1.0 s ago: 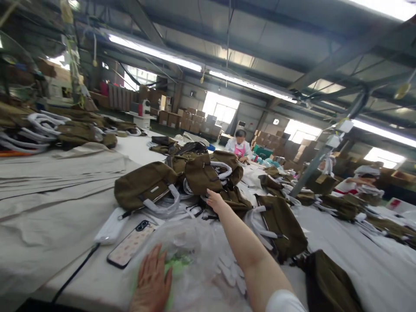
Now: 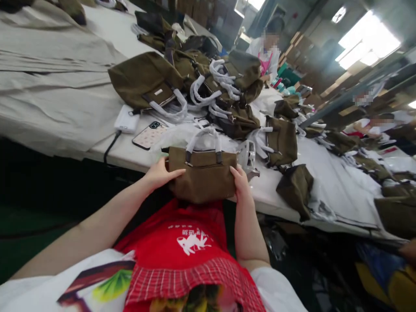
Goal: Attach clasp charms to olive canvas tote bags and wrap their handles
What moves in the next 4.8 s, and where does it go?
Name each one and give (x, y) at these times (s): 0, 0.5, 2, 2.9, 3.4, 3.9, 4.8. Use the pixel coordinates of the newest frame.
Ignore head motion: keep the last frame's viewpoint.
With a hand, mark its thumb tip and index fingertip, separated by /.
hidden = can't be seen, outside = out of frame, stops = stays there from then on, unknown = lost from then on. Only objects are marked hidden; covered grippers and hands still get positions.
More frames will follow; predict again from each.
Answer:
olive canvas tote bag: (202, 176) (201, 175) (169, 195) (170, 208) (164, 210) (164, 205) (173, 202)
right hand: (233, 167)/(230, 165) (229, 198)/(230, 193) (199, 196)/(196, 185) (203, 199)/(201, 192) unknown

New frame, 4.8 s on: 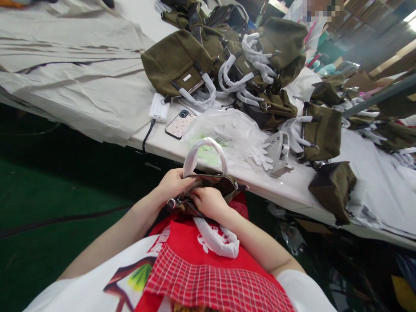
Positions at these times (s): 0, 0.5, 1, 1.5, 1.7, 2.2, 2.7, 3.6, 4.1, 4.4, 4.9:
olive canvas tote bag: (207, 192) (200, 193) (201, 192) (199, 190) (186, 194) (194, 198) (185, 194) (200, 194) (205, 197) (205, 194) (221, 196)
left hand: (201, 180)/(198, 180) (194, 180)/(193, 177) (190, 176)/(193, 176) (183, 174)/(186, 172) (178, 183)/(182, 182) (176, 193)/(183, 194) (184, 177)/(185, 175) (204, 179)/(201, 182) (202, 180)/(199, 182) (191, 190)/(196, 177) (191, 194)/(202, 187)
right hand: (192, 195)/(192, 200) (199, 189)/(195, 188) (192, 192)/(190, 191) (190, 198)/(190, 199) (212, 164)/(208, 164) (204, 144)/(205, 146) (190, 186)/(183, 187) (197, 184)/(195, 191) (183, 199)/(183, 201) unknown

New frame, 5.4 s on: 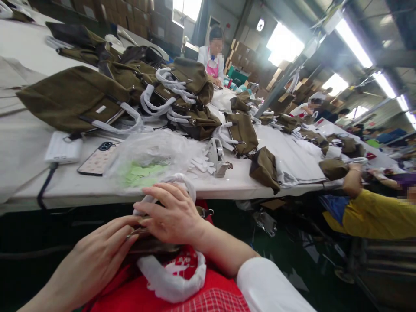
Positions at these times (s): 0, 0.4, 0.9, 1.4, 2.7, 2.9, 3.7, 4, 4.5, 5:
olive canvas tote bag: (159, 238) (173, 228) (184, 217) (183, 214) (175, 216) (176, 217) (153, 218) stops
left hand: (129, 242)/(140, 233) (179, 202)/(176, 210) (185, 196)/(184, 198) (183, 195)/(182, 197) (179, 193)/(182, 197) (182, 196)/(184, 201) (158, 193)/(161, 201) (158, 194)/(162, 201) (158, 200)/(165, 199) (157, 198)/(157, 202)
right hand: (141, 224)/(136, 212) (182, 210)/(176, 213) (222, 181)/(219, 179) (226, 182)/(226, 183) (220, 182)/(217, 179) (193, 188)/(182, 185) (163, 203)/(162, 210) (164, 203)/(164, 208) (165, 199)/(165, 206) (166, 198)/(166, 201)

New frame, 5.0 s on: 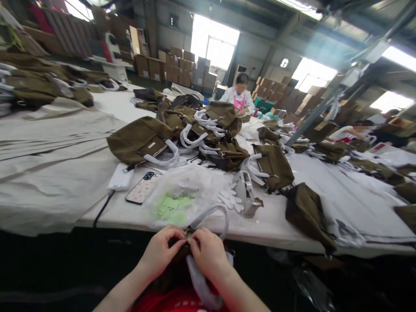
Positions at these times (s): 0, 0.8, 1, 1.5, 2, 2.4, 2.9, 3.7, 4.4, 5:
olive canvas tote bag: (179, 267) (184, 261) (182, 256) (180, 245) (179, 236) (179, 255) (174, 269) (175, 263) (180, 263) (186, 266)
coiled black strap with metal clasps: hidden hidden hidden hidden (218, 148) (210, 163) (204, 208) (203, 212) stops
left hand: (184, 240)/(183, 244) (189, 202)/(189, 201) (190, 167)/(191, 165) (221, 168)/(218, 165) (220, 152)/(215, 155) (202, 170)/(198, 171) (183, 227)/(181, 225) (176, 235)/(172, 235) (177, 245)/(183, 238) (189, 246)/(193, 219)
right hand: (192, 240)/(191, 244) (196, 231)/(192, 240) (196, 232)/(193, 241) unknown

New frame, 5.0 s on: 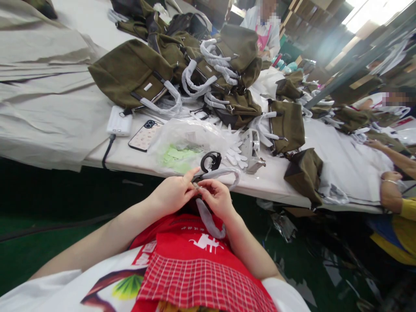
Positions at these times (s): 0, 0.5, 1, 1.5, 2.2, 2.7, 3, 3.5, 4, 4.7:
olive canvas tote bag: (192, 203) (193, 202) (192, 202) (193, 203) (195, 196) (190, 197) (191, 196) (191, 202) (189, 202) (181, 192)
coiled black strap with metal clasps: (210, 163) (211, 163) (210, 162) (210, 162) (207, 162) (215, 165) (202, 186) (194, 200) (193, 196) (184, 195)
left hand: (195, 189)/(198, 168) (199, 185)/(197, 189) (199, 186)/(199, 191) (199, 191)/(197, 198) (191, 174)/(192, 170) (194, 182)/(191, 180) (196, 178)/(194, 180) (192, 200)/(196, 190) (189, 184)/(186, 184) (162, 175)/(163, 174)
right hand: (200, 189)/(199, 186) (206, 185)/(205, 183) (202, 190)/(196, 188) (199, 196)/(195, 200) (215, 160)/(211, 151) (227, 170)/(226, 163) (223, 189)/(221, 187) (214, 202)/(214, 201) (210, 196)/(209, 199) (212, 187)/(206, 184)

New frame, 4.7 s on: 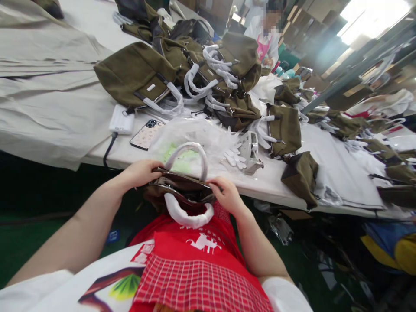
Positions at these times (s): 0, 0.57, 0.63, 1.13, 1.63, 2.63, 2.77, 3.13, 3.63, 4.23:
olive canvas tote bag: (181, 191) (175, 188) (174, 190) (180, 190) (168, 184) (164, 182) (160, 180) (179, 190) (181, 188) (184, 186)
coiled black strap with metal clasps: (184, 193) (177, 194) (175, 197) hidden hidden hidden hidden hidden hidden hidden
left hand: (163, 173)/(163, 173) (154, 185)/(153, 178) (151, 191)/(153, 181) unknown
right hand: (211, 185)/(206, 183) (209, 186)/(207, 183) (212, 183)/(209, 182) (221, 177)/(216, 179) (217, 178)/(211, 179) (208, 172)/(205, 176) (209, 170)/(205, 174) (220, 163)/(217, 165) (221, 160)/(220, 163) (207, 119)/(202, 117)

